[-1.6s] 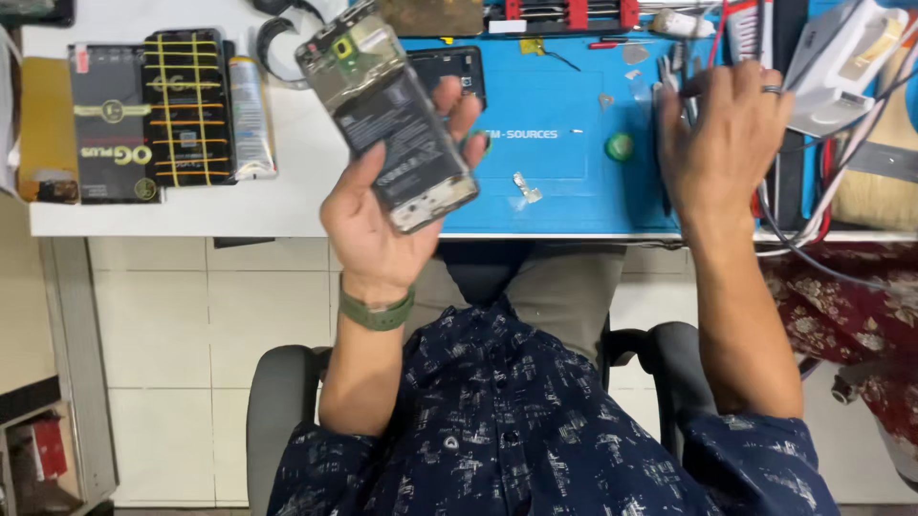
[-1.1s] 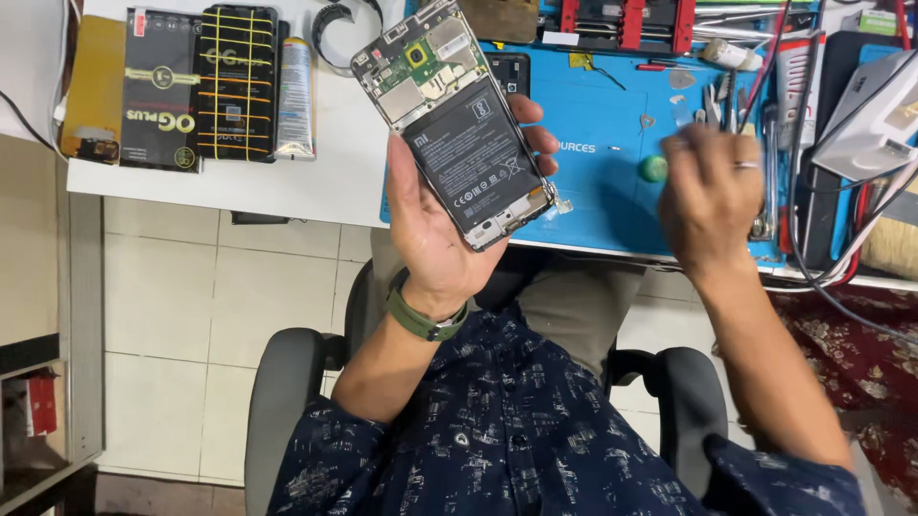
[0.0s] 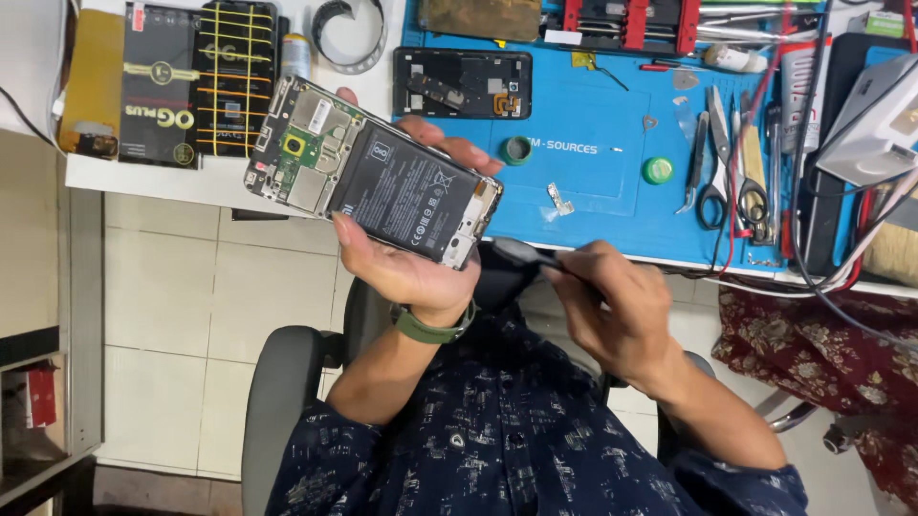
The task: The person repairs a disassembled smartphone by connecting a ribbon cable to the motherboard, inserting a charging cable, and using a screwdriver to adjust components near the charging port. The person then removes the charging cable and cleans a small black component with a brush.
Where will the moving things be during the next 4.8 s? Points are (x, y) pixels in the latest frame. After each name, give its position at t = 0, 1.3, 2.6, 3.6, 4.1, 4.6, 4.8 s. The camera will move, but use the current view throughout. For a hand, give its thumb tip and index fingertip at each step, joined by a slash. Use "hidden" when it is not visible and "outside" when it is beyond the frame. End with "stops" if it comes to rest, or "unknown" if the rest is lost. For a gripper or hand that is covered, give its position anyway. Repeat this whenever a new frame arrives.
opened Xiaomi smartphone: (373, 172) (388, 153) (415, 142) (415, 144) (434, 141) (455, 149) (479, 158)
black cleaning brush: (571, 269) (574, 240) (552, 264) (553, 251) (562, 252) (620, 202) (598, 246)
left hand: (338, 224)/(347, 110) (343, 207)/(393, 84) (375, 171)/(446, 61) (367, 191)/(446, 69) (371, 200)/(482, 82) (379, 142)/(509, 85) (411, 130)/(537, 105)
right hand: (551, 282)/(564, 279) (573, 240)/(584, 250) (540, 277)/(564, 307) (542, 261)/(565, 274) (558, 263)/(560, 279) (614, 217)/(619, 231) (622, 261)/(614, 247)

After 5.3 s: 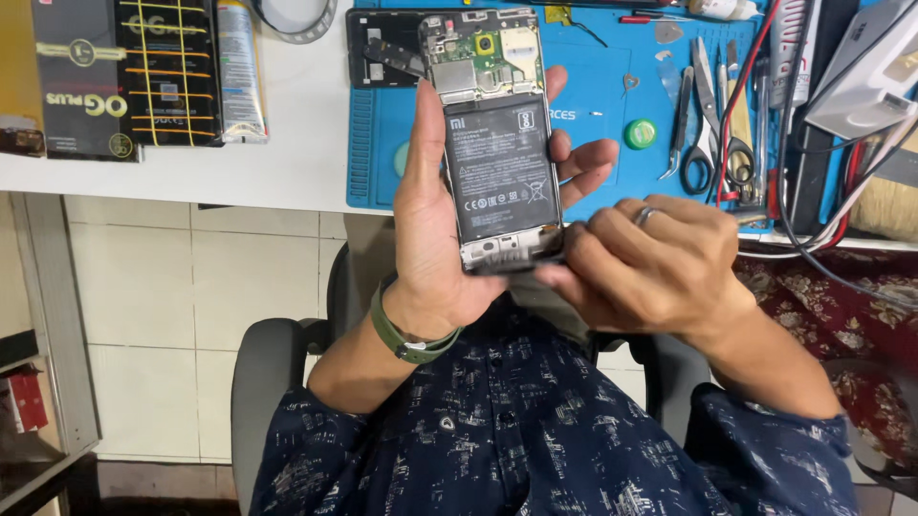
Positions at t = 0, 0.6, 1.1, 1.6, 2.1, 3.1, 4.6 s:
opened Xiaomi smartphone: (492, 143) (467, 136) (404, 134) (359, 127) (402, 118) (497, 134) (509, 143)
black cleaning brush: (567, 259) (573, 321) (567, 281) (754, 100) (720, 122) stops
small green charging port board: (544, 178) (544, 178) (544, 178) (544, 178) (539, 173) (553, 257) (574, 243)
left hand: (420, 102)/(559, 83) (385, 133)/(516, 59) (320, 155)/(449, 51) (281, 137)/(390, 62) (329, 129)/(423, 64) (523, 289)/(500, 125) (520, 266)/(500, 133)
right hand: (538, 283)/(600, 271) (552, 322)/(561, 331) (539, 272)/(586, 304) (720, 115)/(757, 59) (546, 186)/(568, 197) (578, 260)/(577, 260) (556, 280)/(547, 256)

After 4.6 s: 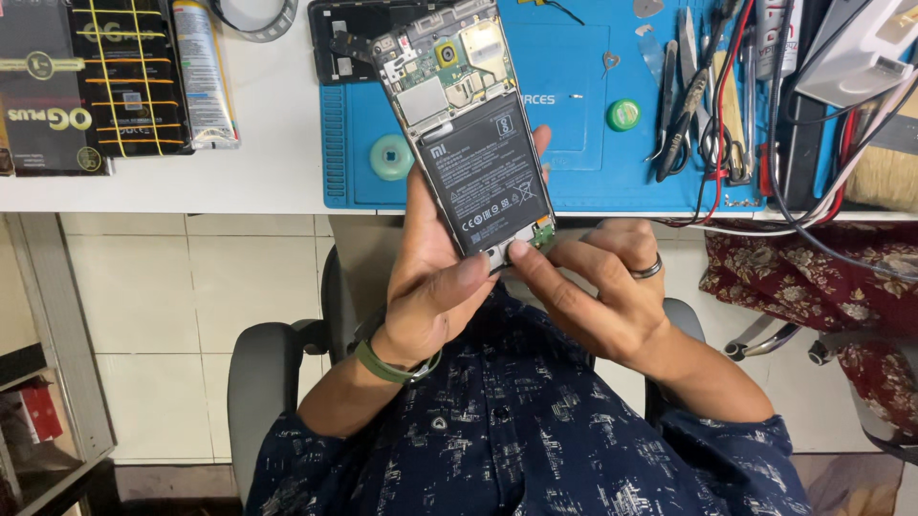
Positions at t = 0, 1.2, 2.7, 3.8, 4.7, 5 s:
opened Xiaomi smartphone: (466, 136) (427, 156) (408, 158) (451, 141) (469, 133) (481, 140)
small green charging port board: (539, 239) (546, 250) (534, 221) (545, 227) (538, 223) (542, 233)
left hand: (483, 267)/(461, 125) (449, 348)/(398, 159) (524, 279)/(380, 174) (529, 257)/(458, 141) (516, 253)/(428, 134) (521, 260)/(434, 142)
right hand: (532, 275)/(521, 251) (550, 278)/(559, 280) (538, 296)/(541, 252) (546, 257)/(554, 256) (564, 255)/(547, 256) (562, 259)/(548, 256)

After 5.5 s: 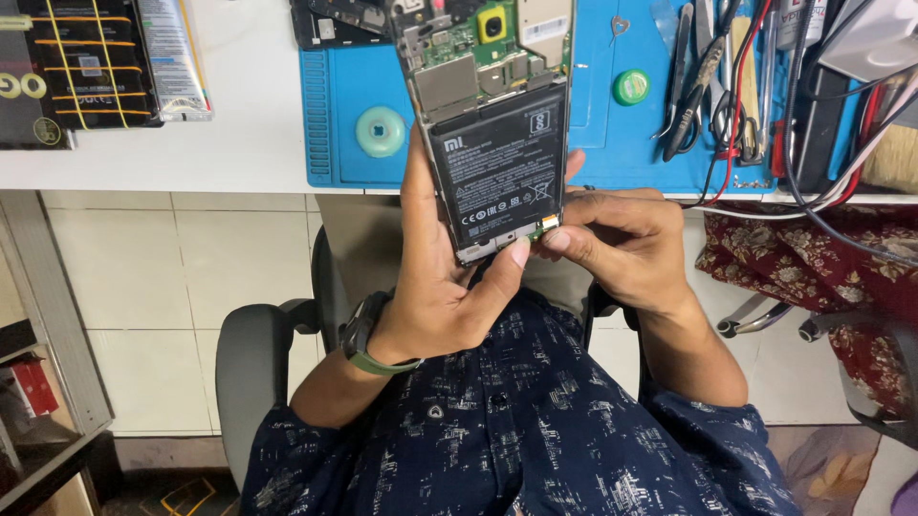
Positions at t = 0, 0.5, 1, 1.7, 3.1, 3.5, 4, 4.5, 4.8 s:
opened Xiaomi smartphone: (485, 123) (462, 132) (454, 144) (460, 139) (492, 148) (494, 144) (480, 142) (460, 144) (453, 142)
left hand: (524, 251)/(438, 128) (520, 259)/(423, 143) (519, 260)/(414, 150) (532, 262)/(421, 146) (534, 262)/(444, 167) (530, 259)/(447, 160) (526, 258)/(432, 159) (525, 250)/(422, 159) (521, 249)/(413, 162)
right hand: (550, 243)/(549, 239) (552, 240)/(549, 242) (552, 251)/(545, 246) (554, 251)/(551, 250) (552, 256)/(557, 261) (554, 253)/(553, 258) (553, 256)/(553, 257) (549, 255)/(544, 242) (555, 261)/(548, 239)

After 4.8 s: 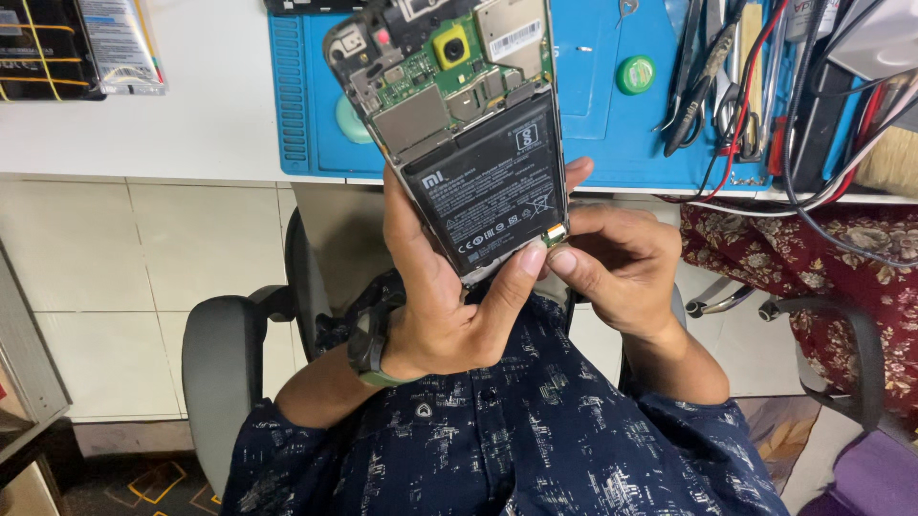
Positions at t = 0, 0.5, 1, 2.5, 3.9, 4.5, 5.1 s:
opened Xiaomi smartphone: (462, 138) (468, 150) (477, 157) (516, 170) (545, 144) (516, 135) (474, 134)
small green charging port board: (551, 241) (553, 245) (555, 247) hidden (578, 269) (570, 256) (539, 249)
left hand: (532, 258)/(418, 161) (538, 265)/(436, 187) (545, 270)/(441, 208) (545, 282)/(478, 221) (556, 279)/(484, 135) (549, 266)/(460, 126) (553, 205)/(466, 134)
right hand: (559, 264)/(551, 238) (558, 258)/(553, 241) (559, 260)/(554, 241) (563, 259)/(562, 252) (634, 193)/(640, 197) (593, 195)/(623, 194) (550, 233)/(551, 219)

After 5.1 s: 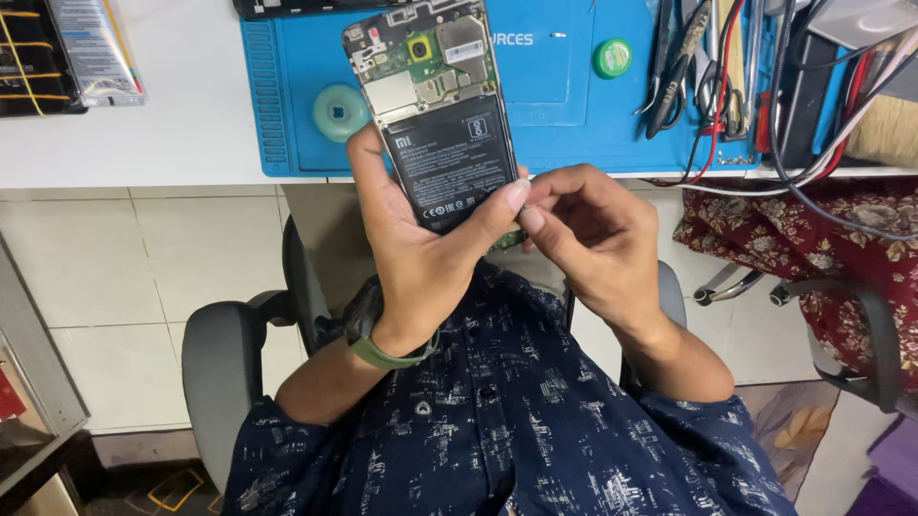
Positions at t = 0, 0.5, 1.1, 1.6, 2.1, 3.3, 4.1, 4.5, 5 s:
opened Xiaomi smartphone: (436, 126) (439, 131) (450, 124) (449, 119) (450, 103) (424, 109) (470, 112) (467, 111) (442, 111)
black cleaning brush: (683, 57) (683, 57) (683, 57) (683, 57) (711, 67) (595, 202) (648, 221) (687, 68) (695, 48)
small green charging port board: (509, 238) (517, 242) (515, 235) (517, 230) (527, 217) (488, 224) (521, 237) (528, 231) (520, 225)
left hand: (520, 193)/(429, 127) (524, 196)/(422, 129) (523, 189)/(430, 117) (525, 181)/(425, 107) (513, 221)/(411, 82) (473, 233)/(383, 73) (502, 246)/(420, 77) (507, 246)/(413, 77) (499, 241)/(392, 77)
right hand: (526, 222)/(528, 209) (534, 243)/(532, 209) (525, 242)/(535, 206) (524, 233)/(534, 204) (688, 50)/(713, 32) (622, 193)/(596, 188) (657, 223)/(659, 200) (692, 103)/(696, 58) (525, 274)/(571, 235)

